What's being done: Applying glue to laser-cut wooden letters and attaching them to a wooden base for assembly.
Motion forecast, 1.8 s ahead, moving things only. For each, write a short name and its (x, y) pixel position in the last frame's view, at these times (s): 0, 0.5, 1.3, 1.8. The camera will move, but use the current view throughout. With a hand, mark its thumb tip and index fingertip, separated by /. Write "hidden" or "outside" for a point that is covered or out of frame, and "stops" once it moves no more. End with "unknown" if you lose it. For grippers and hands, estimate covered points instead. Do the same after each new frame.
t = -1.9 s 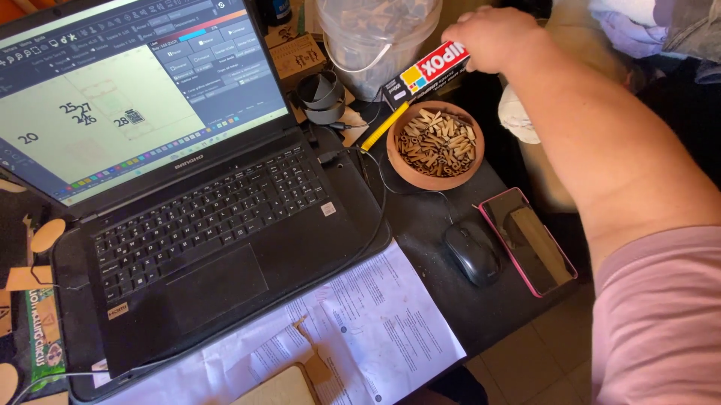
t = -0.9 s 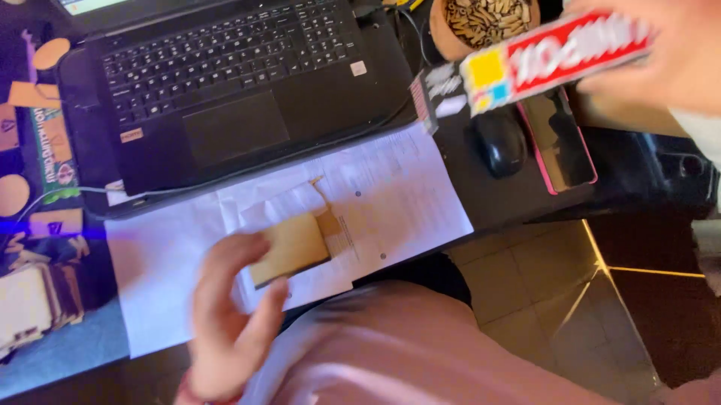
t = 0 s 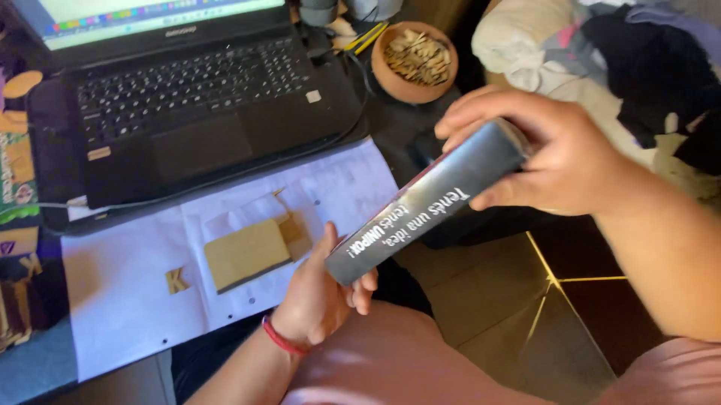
Unipox cardboard glue box: (428, 202) (430, 197) (394, 191) (396, 219)
left hand: (327, 225)/(371, 266) (382, 266)/(373, 237) (379, 263)/(356, 229) (294, 242)/(320, 209)
right hand: (474, 211)/(451, 125) (478, 176)/(478, 120) (458, 191)/(506, 165) (436, 221)/(406, 176)

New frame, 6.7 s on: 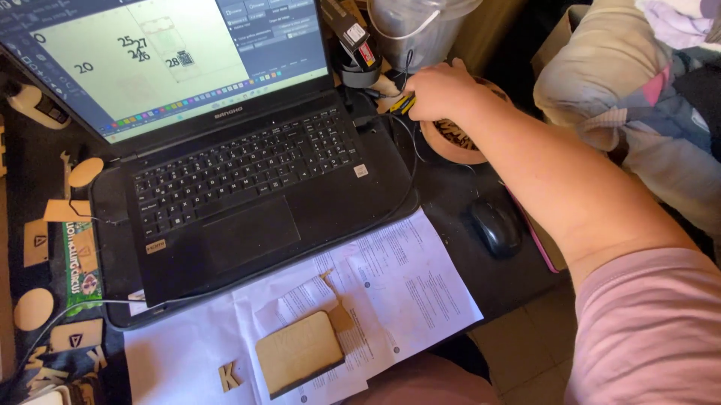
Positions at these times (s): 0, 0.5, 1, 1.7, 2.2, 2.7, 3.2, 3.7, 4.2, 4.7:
Unipox glue tube: hidden hidden hidden outside (417, 338) (418, 269) (406, 270) (389, 277) (394, 270) (405, 260)
small black tube cap: hidden hidden hidden outside (328, 361) (337, 324) (344, 297) (335, 303) (339, 294) (334, 289)
yellow utility knife: (403, 102) (413, 81) (467, 192) (459, 325) stops
right hand: (418, 110)/(402, 94) (419, 92)/(410, 78) (481, 200)/(484, 208) outside/(402, 340) (409, 388)/(383, 347) (401, 301)/(390, 262) (396, 284)/(374, 262) (389, 275)/(362, 269) (381, 286)/(363, 265) (386, 285)/(371, 256)

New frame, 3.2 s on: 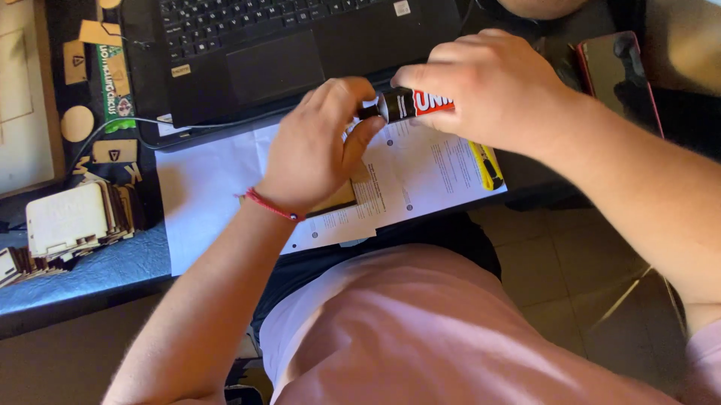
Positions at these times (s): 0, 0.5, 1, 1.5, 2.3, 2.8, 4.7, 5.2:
Unipox glue tube: (439, 102) (418, 109) (425, 107) (439, 102) (396, 119) (401, 119) stops
small black tube cap: (367, 111) (357, 119) (363, 116) (358, 108) (290, 140) (287, 127) stops
left hand: (374, 114)/(364, 107) (353, 96)/(339, 148) (351, 107)/(340, 141) (348, 112)/(347, 126) (278, 144)/(284, 147) (260, 145)/(270, 135) (106, 170)/(81, 174) (104, 139)/(100, 139)
right hand: (426, 116)/(405, 83) (420, 110)/(391, 88) (409, 124)/(393, 90) (415, 122)/(403, 81) (389, 138)/(372, 110) (391, 142)/(379, 113) unknown

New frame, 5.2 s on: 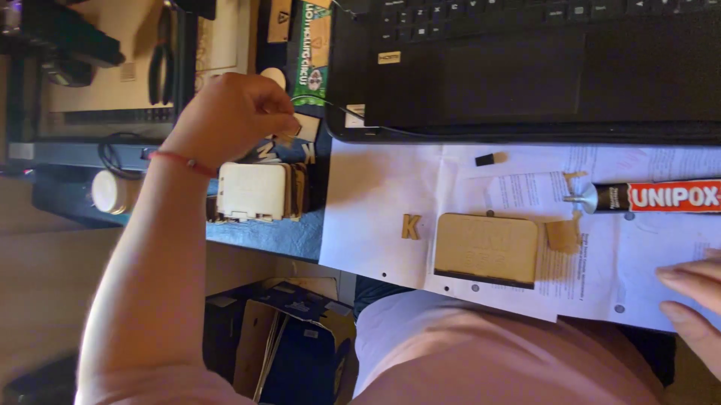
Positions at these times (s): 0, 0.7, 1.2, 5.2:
left hand: (295, 129)/(292, 129) (301, 142)/(287, 144) (305, 147)/(285, 154) (272, 128)/(264, 138)

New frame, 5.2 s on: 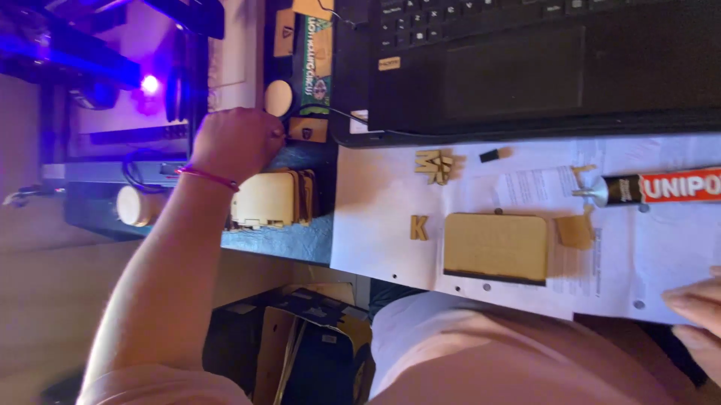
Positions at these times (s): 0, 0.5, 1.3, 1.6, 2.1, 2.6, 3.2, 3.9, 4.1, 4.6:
wooden letter M: hidden hidden (441, 335) (447, 342) (465, 360) (472, 369) (487, 374) (487, 379) (483, 381) (492, 372)
left hand: (278, 134)/(272, 144) (281, 140)/(283, 142) (415, 333)/(424, 336) (412, 328)/(425, 330) (443, 398)/(426, 314) (447, 393)/(452, 338) outside/(449, 362) outside/(448, 401) outside/(452, 404) (477, 403)/(469, 383)
right hand: (679, 326)/(673, 302) (679, 358)/(670, 318) (506, 352)/(453, 295) (476, 357)/(481, 316) (474, 379)/(486, 390) (473, 391)/(490, 404) (500, 402)/(520, 343) (503, 398)/(533, 357) outside/(512, 346) (506, 387)/(501, 332)

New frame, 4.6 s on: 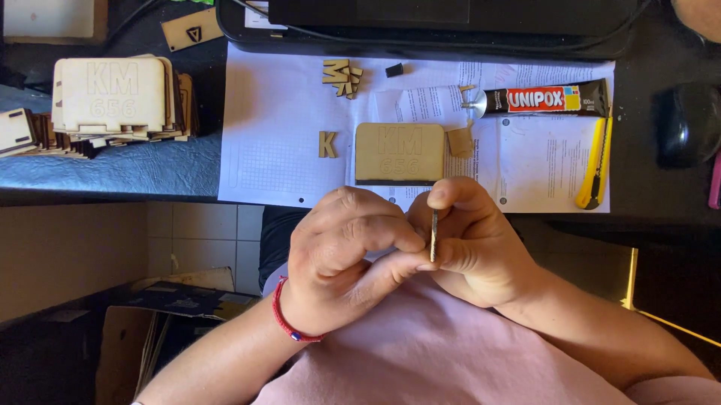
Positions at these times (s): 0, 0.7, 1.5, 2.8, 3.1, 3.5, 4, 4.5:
wooden letter M: (434, 234) (418, 204) (409, 142) (315, 113) (319, 132) stops
left hand: (428, 258)/(417, 245) (402, 223)/(398, 223) (365, 182)/(363, 179) (309, 113)/(305, 106) (311, 130)/(311, 122) (313, 133)/(313, 124) stops
right hand: (443, 252)/(437, 201) (425, 222)/(425, 185) (420, 158)/(411, 130) (517, 111)/(510, 88) (517, 123)/(506, 96) (518, 121)/(507, 96) (516, 121)/(508, 95) (514, 111)/(503, 98)

